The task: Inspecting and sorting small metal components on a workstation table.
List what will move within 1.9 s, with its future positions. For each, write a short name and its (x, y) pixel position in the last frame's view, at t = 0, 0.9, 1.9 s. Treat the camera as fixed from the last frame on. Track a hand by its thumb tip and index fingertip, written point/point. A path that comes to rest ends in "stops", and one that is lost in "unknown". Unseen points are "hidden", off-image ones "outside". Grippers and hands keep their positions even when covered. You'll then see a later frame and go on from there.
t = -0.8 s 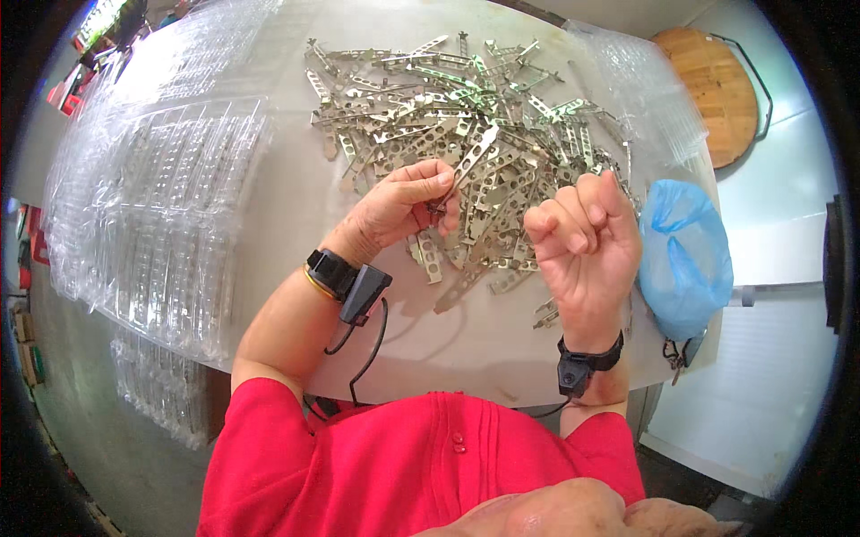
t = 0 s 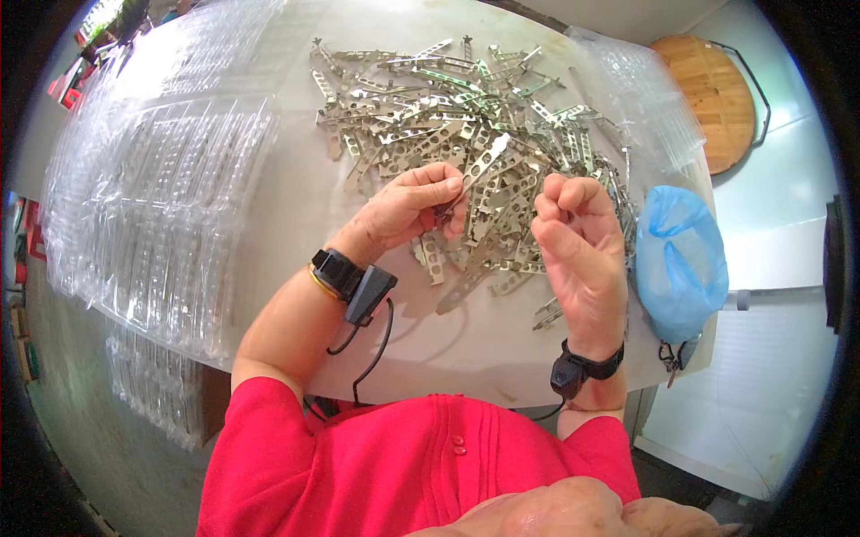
right hand: (550, 226)/(570, 205) (665, 478)/(672, 446) (549, 211)/(559, 185)

